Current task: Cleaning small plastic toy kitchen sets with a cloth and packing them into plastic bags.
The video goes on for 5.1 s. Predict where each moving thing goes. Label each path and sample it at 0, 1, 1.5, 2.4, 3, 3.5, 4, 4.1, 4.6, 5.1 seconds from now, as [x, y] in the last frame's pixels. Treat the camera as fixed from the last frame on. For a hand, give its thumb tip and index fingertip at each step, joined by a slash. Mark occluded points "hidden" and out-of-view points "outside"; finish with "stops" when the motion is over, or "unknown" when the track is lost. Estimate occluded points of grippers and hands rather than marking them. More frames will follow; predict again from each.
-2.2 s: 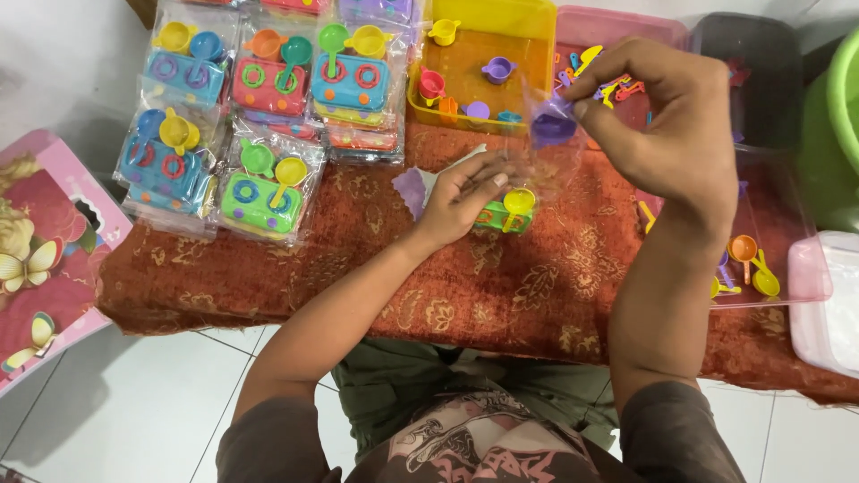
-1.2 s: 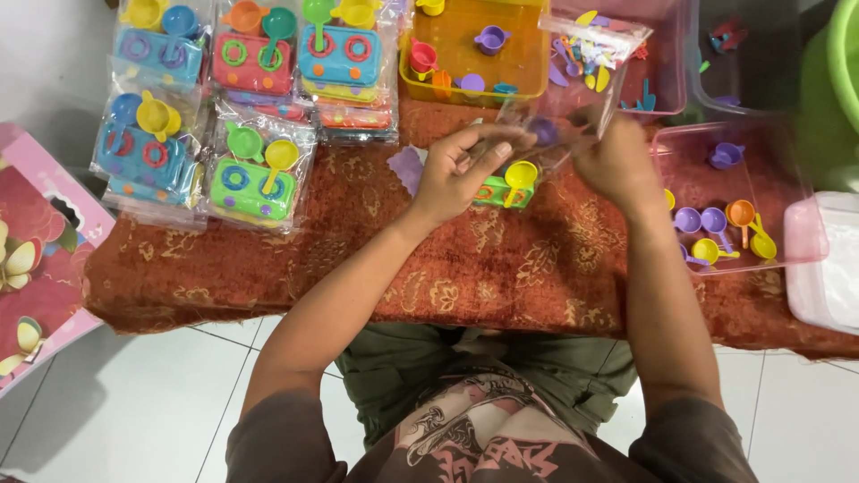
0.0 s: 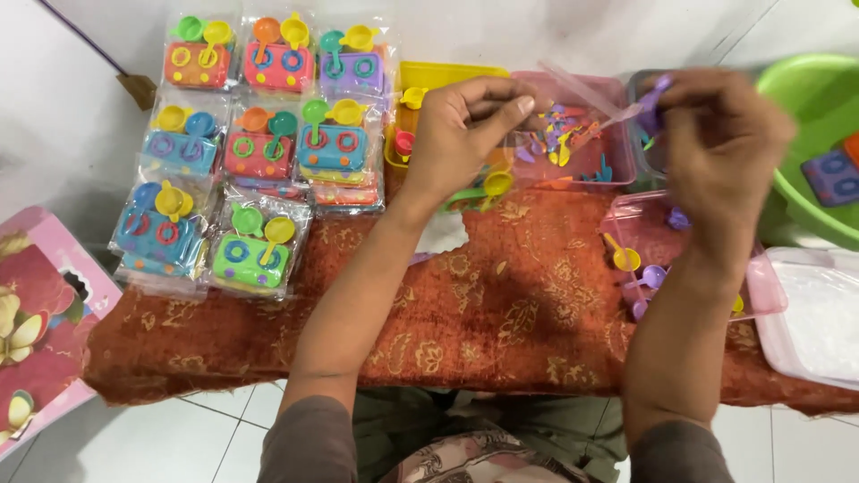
clear plastic bag with green toy stove and yellow pan: [483, 188] [498, 203] [505, 200] [503, 194] [505, 198] [501, 206] [540, 185] [534, 195] [496, 243] [487, 263]
small purple toy pot: [652, 106] [595, 84] [578, 97] [551, 123] [558, 112] [517, 199] [553, 180] [546, 181] [508, 226] [487, 243]
left hand: [528, 112]/[534, 94] [545, 128]/[551, 116] [533, 122]/[541, 118] [514, 112]/[525, 106] [513, 111]/[526, 107] [533, 145]/[539, 105] [542, 209]/[552, 159] [536, 208]/[545, 163] [499, 245]/[500, 209] [493, 261]/[489, 226]
right hand: [668, 113]/[663, 101] [573, 113]/[587, 92] [567, 131]/[585, 79] [535, 171]/[555, 105] [558, 145]/[564, 127] [569, 121]/[580, 112] unknown

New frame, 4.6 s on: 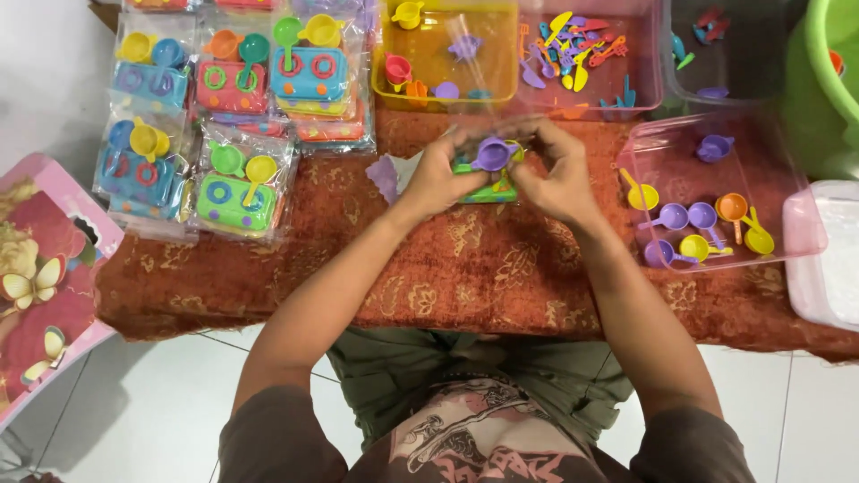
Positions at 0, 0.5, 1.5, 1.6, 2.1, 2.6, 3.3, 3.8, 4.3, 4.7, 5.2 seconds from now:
clear plastic bag with green toy stove and yellow pan: [489, 177] [481, 201] [489, 208] [491, 212] [481, 197] [478, 192] [477, 194] [474, 197] [476, 198] [478, 198] [477, 190]
small purple toy pot: [493, 154] [474, 169] [483, 180] [486, 184] [468, 172] [467, 179] [460, 176] [461, 185] [466, 181] [471, 184] [464, 174]
left hand: [494, 180]/[495, 139] [488, 198]/[483, 159] [491, 201]/[493, 166] [491, 204]/[496, 170] [482, 182]/[484, 159] [470, 172]/[474, 160] [472, 180]/[473, 168] [468, 173]/[473, 166] [480, 182]/[480, 166] [475, 173]/[480, 162] [458, 158]/[461, 145]
right hand: [502, 163]/[501, 135] [484, 183]/[493, 158] [500, 164]/[505, 153] [498, 165]/[503, 157] [507, 157]/[511, 147] [497, 167]/[499, 157] [493, 175]/[497, 168] [493, 174]/[495, 166] [491, 173]/[494, 160] [490, 175]/[493, 161] [511, 159]/[513, 153]

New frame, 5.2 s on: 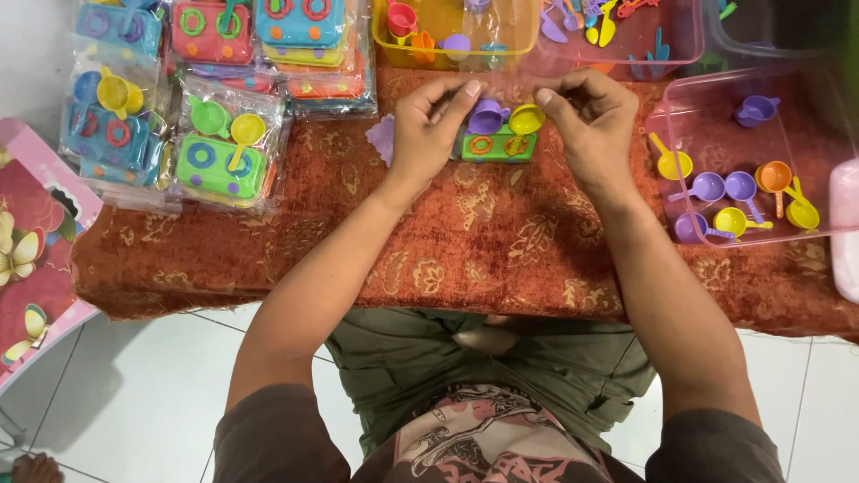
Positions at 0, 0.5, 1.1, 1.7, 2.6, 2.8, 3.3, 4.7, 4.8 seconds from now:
clear plastic bag with green toy stove and yellow pan: [499, 137] [504, 137] [506, 132] [506, 132] [519, 124] [526, 113] [439, 41] [352, 176] [362, 180]
small purple toy pot: [485, 117] [490, 116] [492, 112] [491, 113] [497, 97] [505, 90] [403, 14] [344, 144] [355, 149]
left hand: [477, 96]/[481, 80] [472, 93]/[457, 78] [480, 90]/[482, 77] [480, 97]/[478, 87] [504, 122]/[491, 75] [505, 124]/[495, 82] [391, 63]/[365, 24] [298, 171]/[289, 140] [308, 176]/[300, 148]
right hand: [542, 98]/[545, 88] [549, 93]/[579, 81] [546, 96]/[560, 66] [549, 103]/[558, 93] [539, 120]/[552, 94] [541, 113]/[558, 77] [582, 96]/[553, 95] [517, 121]/[532, 152] [518, 123]/[531, 153]

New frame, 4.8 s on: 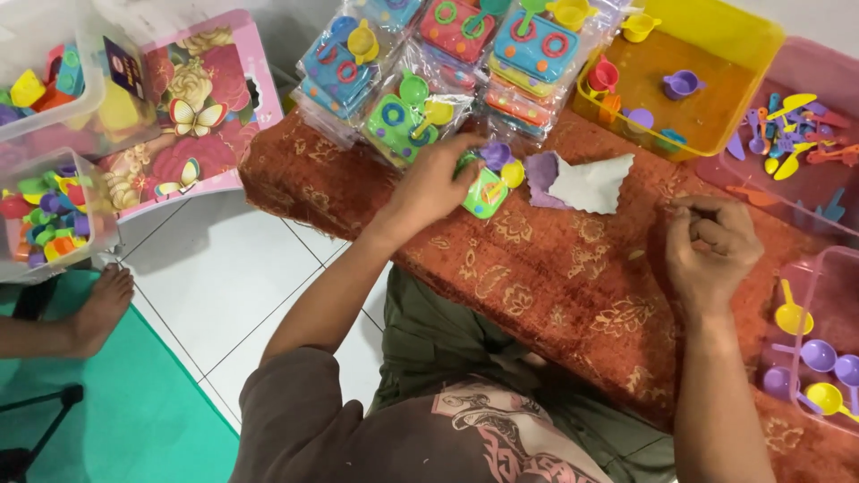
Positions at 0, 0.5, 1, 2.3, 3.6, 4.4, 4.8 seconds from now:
white and lilac cleaning cloth: [580, 182] [580, 182] [580, 182] [726, 210] [618, 225] [632, 221] [732, 219]
left hand: [474, 168]/[480, 141] [474, 171]/[473, 148] [505, 206]/[500, 175] [640, 215]/[654, 205] [616, 183]/[621, 174] [615, 176]/[624, 188] [691, 140]/[738, 180]
right hand: [682, 213]/[681, 246] [676, 217]/[673, 241] [669, 216]/[668, 244] [715, 219]/[719, 216] outside outside outside

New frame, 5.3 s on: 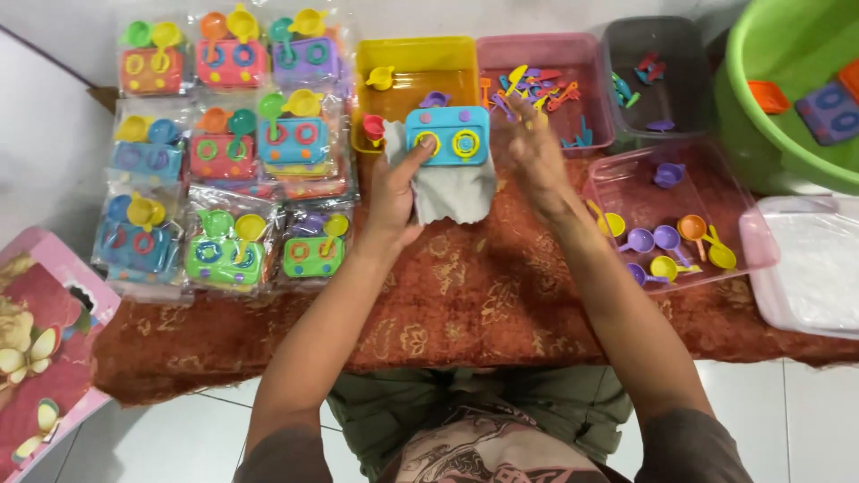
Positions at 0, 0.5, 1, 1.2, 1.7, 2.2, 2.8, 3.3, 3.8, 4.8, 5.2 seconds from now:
white and lilac cleaning cloth: [451, 188] [477, 181] [440, 180] [437, 185] [436, 189] [429, 189] [435, 191] [416, 195] [413, 187] [408, 191] [404, 186]
blue toy stove with yellow burners: [447, 137] [441, 166] [414, 182] [416, 187] [399, 196] [403, 209] [414, 212] [406, 212] [397, 213] [383, 208] [387, 205]
left hand: [434, 142]/[428, 128] [436, 171]/[425, 166] [431, 184]/[419, 182] [432, 194]/[420, 187] [396, 190]/[394, 162] [387, 186]/[404, 166] [401, 194]/[419, 166] [371, 182]/[406, 156] [376, 178]/[403, 166] [364, 185]/[382, 188] [367, 188]/[392, 172]
right hand: [510, 153]/[505, 103] [456, 173]/[475, 159] [437, 202]/[438, 183] [434, 204]/[428, 187] [417, 235]/[409, 208] [414, 241]/[408, 219] [426, 227]/[418, 201] [407, 249]/[394, 217] [405, 245]/[396, 212] [409, 240]/[401, 224] [401, 236]/[391, 215]

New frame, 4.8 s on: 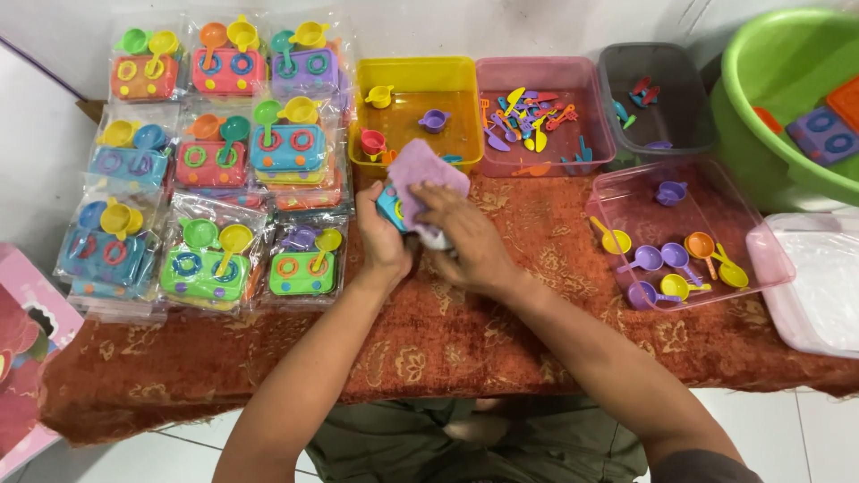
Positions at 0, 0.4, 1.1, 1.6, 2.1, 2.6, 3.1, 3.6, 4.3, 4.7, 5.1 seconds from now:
white and lilac cleaning cloth: [425, 181] [422, 174] [431, 178] [423, 185] [430, 183] [433, 188] [430, 178] [430, 172] [434, 164] [440, 164] [447, 167]
blue toy stove with yellow burners: [393, 207] [397, 205] [401, 210] [397, 207] [400, 199] [405, 195] [405, 195] [418, 219] [432, 216] [452, 197] [454, 205]
left hand: [375, 181]/[394, 185] [377, 185]/[404, 171] [389, 192]/[410, 155] [382, 196]/[400, 160] [374, 196]/[398, 156] [379, 192]/[403, 153] [380, 191]/[400, 155] [409, 190]/[427, 173] [428, 190]/[446, 164] [460, 206]/[453, 162] [464, 221]/[459, 162]
right hand: [423, 235]/[416, 217] [415, 229]/[405, 206] [419, 233]/[413, 204] [421, 233]/[408, 200] [437, 224]/[427, 194] [433, 227]/[425, 209] [432, 222]/[421, 194] [429, 220]/[419, 183] [442, 207]/[433, 166] [451, 204]/[446, 160] [451, 210]/[456, 169]

